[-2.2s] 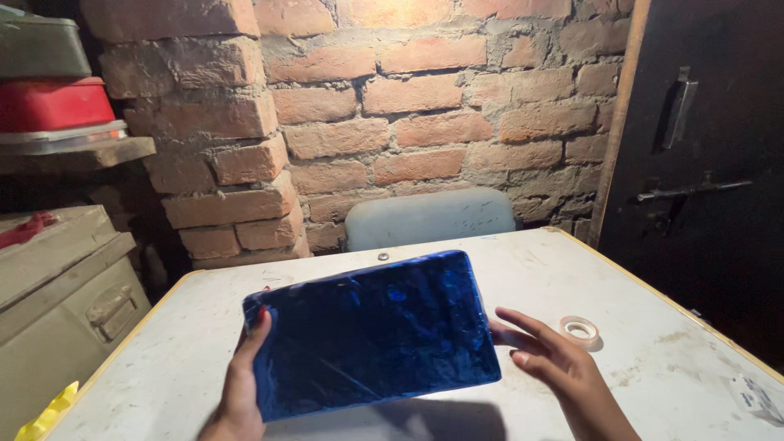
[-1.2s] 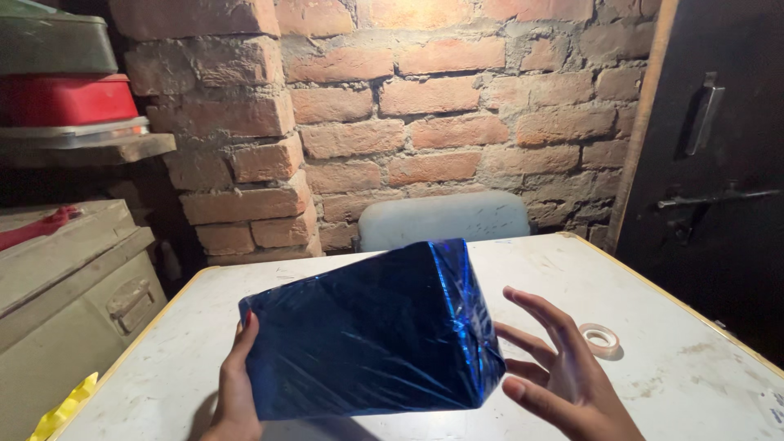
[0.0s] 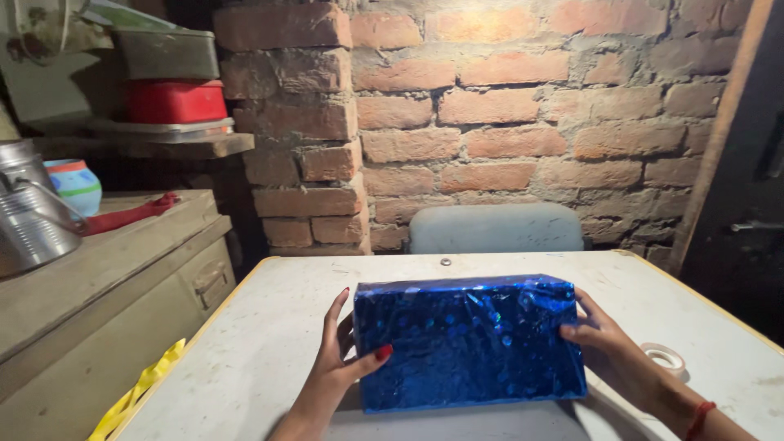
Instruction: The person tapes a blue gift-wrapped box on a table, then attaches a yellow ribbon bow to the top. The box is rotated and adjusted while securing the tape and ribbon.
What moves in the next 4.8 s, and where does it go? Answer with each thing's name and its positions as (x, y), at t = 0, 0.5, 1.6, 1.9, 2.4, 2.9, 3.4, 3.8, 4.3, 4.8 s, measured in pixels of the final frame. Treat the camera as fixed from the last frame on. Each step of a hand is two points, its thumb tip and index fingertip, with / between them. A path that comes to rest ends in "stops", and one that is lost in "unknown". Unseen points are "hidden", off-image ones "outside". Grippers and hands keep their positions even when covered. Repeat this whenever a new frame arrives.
blue gift-wrapped box: (468, 343) (476, 336) (474, 335) (476, 333) (475, 334) (494, 300) (578, 344) (577, 366) (540, 365) (514, 379)
left hand: (386, 352)/(349, 288) (351, 328)/(336, 293) (343, 317)/(340, 292) (328, 317)/(333, 299) (399, 387)/(335, 327) (459, 378)/(388, 231) (536, 411)/(554, 289) (554, 400)/(560, 317) (516, 417)/(536, 379) outside/(487, 422)
right hand: (564, 328)/(549, 291) (559, 310)/(537, 285) (555, 309)/(534, 285) (556, 307)/(536, 286) (554, 306)/(538, 287) (583, 309)/(572, 279) (603, 305)/(571, 289) (603, 304)/(564, 288) (548, 352)/(552, 284) (551, 374)/(549, 283)

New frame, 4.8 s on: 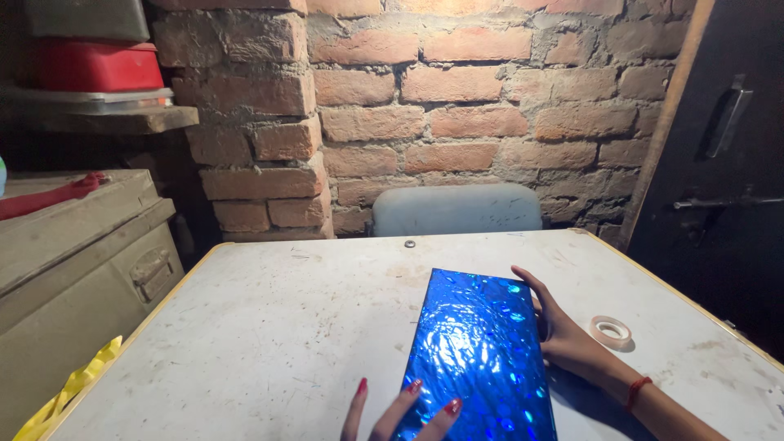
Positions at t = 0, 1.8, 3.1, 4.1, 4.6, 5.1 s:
blue gift-wrapped box: (478, 361) (389, 369) (414, 350) (414, 350) (429, 344) (441, 348)
left hand: (457, 435)/(452, 409) outside/(398, 438) outside/(598, 384) (625, 429)/(600, 354) (375, 304)/(355, 289) (382, 308)/(374, 301)
right hand: (514, 355)/(512, 266) (537, 353)/(507, 328) (609, 387)/(578, 341) (580, 356)/(556, 322) (490, 296)/(470, 295) (477, 293)/(450, 294)

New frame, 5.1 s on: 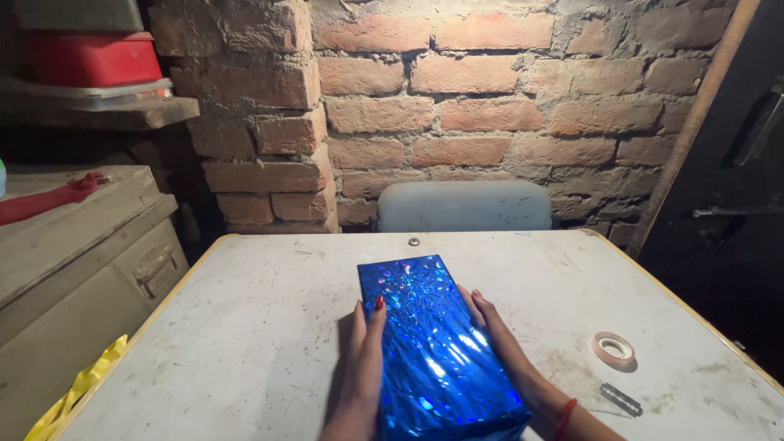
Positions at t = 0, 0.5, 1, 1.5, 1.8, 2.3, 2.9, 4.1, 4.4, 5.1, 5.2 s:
blue gift-wrapped box: (436, 347) (451, 354) (450, 355) (456, 354) (448, 351) (437, 340) (465, 349) (464, 370) (470, 360) (448, 366) (445, 366)
left hand: (377, 304)/(371, 293) (411, 327)/(363, 309) (484, 341)/(458, 298) (381, 269)/(360, 251) (356, 289)/(337, 278) (369, 317)/(359, 300) (426, 300)/(436, 281) (464, 336)/(450, 295) (462, 329)/(439, 285) (421, 312)/(418, 294) (413, 307)/(415, 293)
right hand: (477, 292)/(450, 288) (482, 307)/(459, 294) (495, 313)/(475, 314) (498, 318)/(478, 323) (493, 300)/(464, 298) (484, 304)/(457, 304) (535, 359)/(529, 334) (483, 347)/(478, 304) (484, 346)/(480, 303) (484, 344)/(484, 293) (465, 345)/(460, 292)

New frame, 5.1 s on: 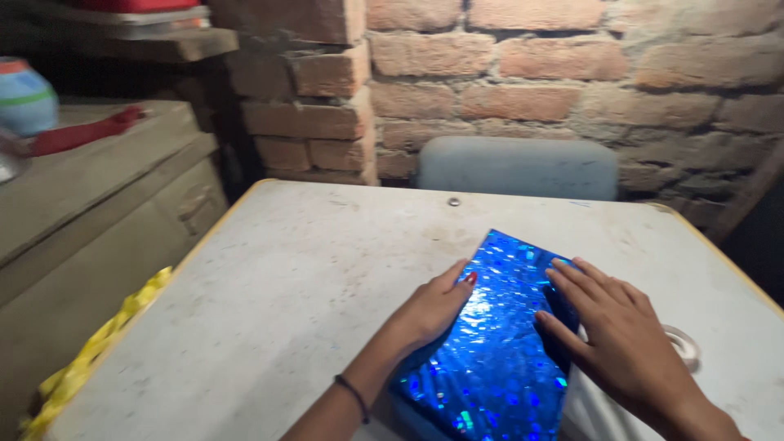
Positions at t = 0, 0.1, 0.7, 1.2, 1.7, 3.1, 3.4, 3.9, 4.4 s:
blue gift-wrapped box: (496, 341) (492, 341) (517, 332) stops
yellow ribbon bow: (104, 341) (104, 341) (138, 292) (100, 327) (348, 293) (554, 254) (555, 262) (549, 282) (548, 293)
left hand: (472, 280)/(470, 261) (464, 274)/(468, 259) (151, 274)/(141, 270) (161, 280)/(146, 284) (380, 248)/(383, 247) (521, 269)/(520, 268) (543, 295)/(533, 308) (530, 278)/(526, 294) (531, 281)/(525, 300)
right hand: (541, 324)/(548, 269) (519, 323)/(520, 265) (469, 342)/(458, 288) (467, 337)/(456, 283) (460, 319)/(451, 269) (571, 233)/(546, 228) (571, 235)/(548, 228) (581, 297)/(576, 286) (553, 329)/(540, 294)

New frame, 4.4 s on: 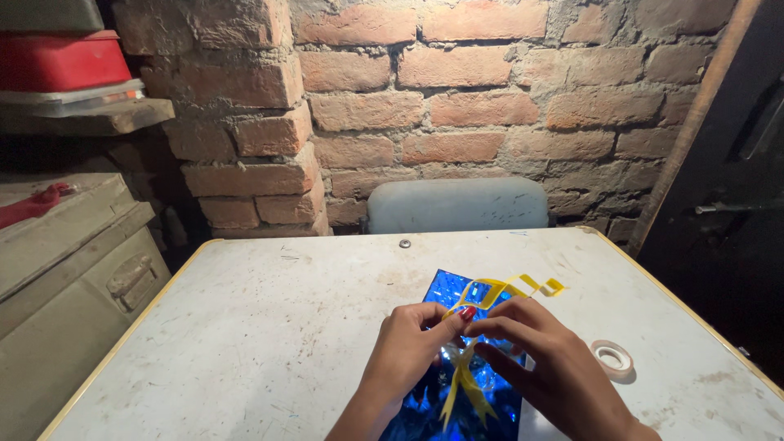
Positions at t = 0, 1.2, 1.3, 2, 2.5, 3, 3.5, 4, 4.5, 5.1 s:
yellow ribbon bow: (472, 328) (480, 326) (482, 330) (481, 343) (485, 346) (489, 345) (497, 356) (504, 337) (483, 318) (486, 320)
left hand: (462, 316)/(460, 334) (459, 303)/(462, 324) (450, 301)/(454, 317) (476, 313)/(490, 325) (481, 312)/(485, 314) (485, 304)/(488, 310) (482, 309)/(492, 336) (499, 368)/(484, 329) (478, 319)/(474, 318) (494, 336)/(470, 327)
right hand: (485, 361)/(469, 329) (492, 368)/(496, 350) (497, 363)/(500, 343) (508, 365)/(504, 338) (508, 369)/(506, 344) (516, 374)/(514, 353) (517, 384)/(517, 356) (515, 354)/(513, 344) (511, 347)/(499, 342) (510, 343)/(509, 331)

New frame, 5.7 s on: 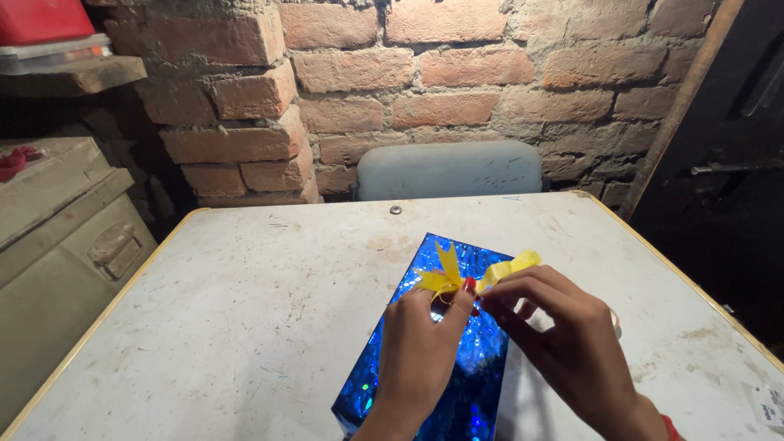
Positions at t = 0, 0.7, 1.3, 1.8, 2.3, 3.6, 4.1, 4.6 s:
yellow ribbon bow: (478, 277) (487, 294) (472, 286) (488, 295) (658, 382) (569, 334) (563, 327) (543, 315)
left hand: (471, 286)/(459, 299) (474, 289)/(466, 311) (453, 273)/(456, 298) (474, 284)/(468, 308) (632, 368)/(608, 366) (546, 316)/(541, 331) (542, 311)/(535, 329) (522, 302)/(514, 318)
right hand: (491, 317)/(485, 294) (516, 289)/(506, 295) (557, 276)/(545, 281) (660, 270)/(658, 269) (719, 296)/(718, 293) (709, 306)/(705, 303) (703, 307)/(710, 316) (739, 312)/(709, 283)

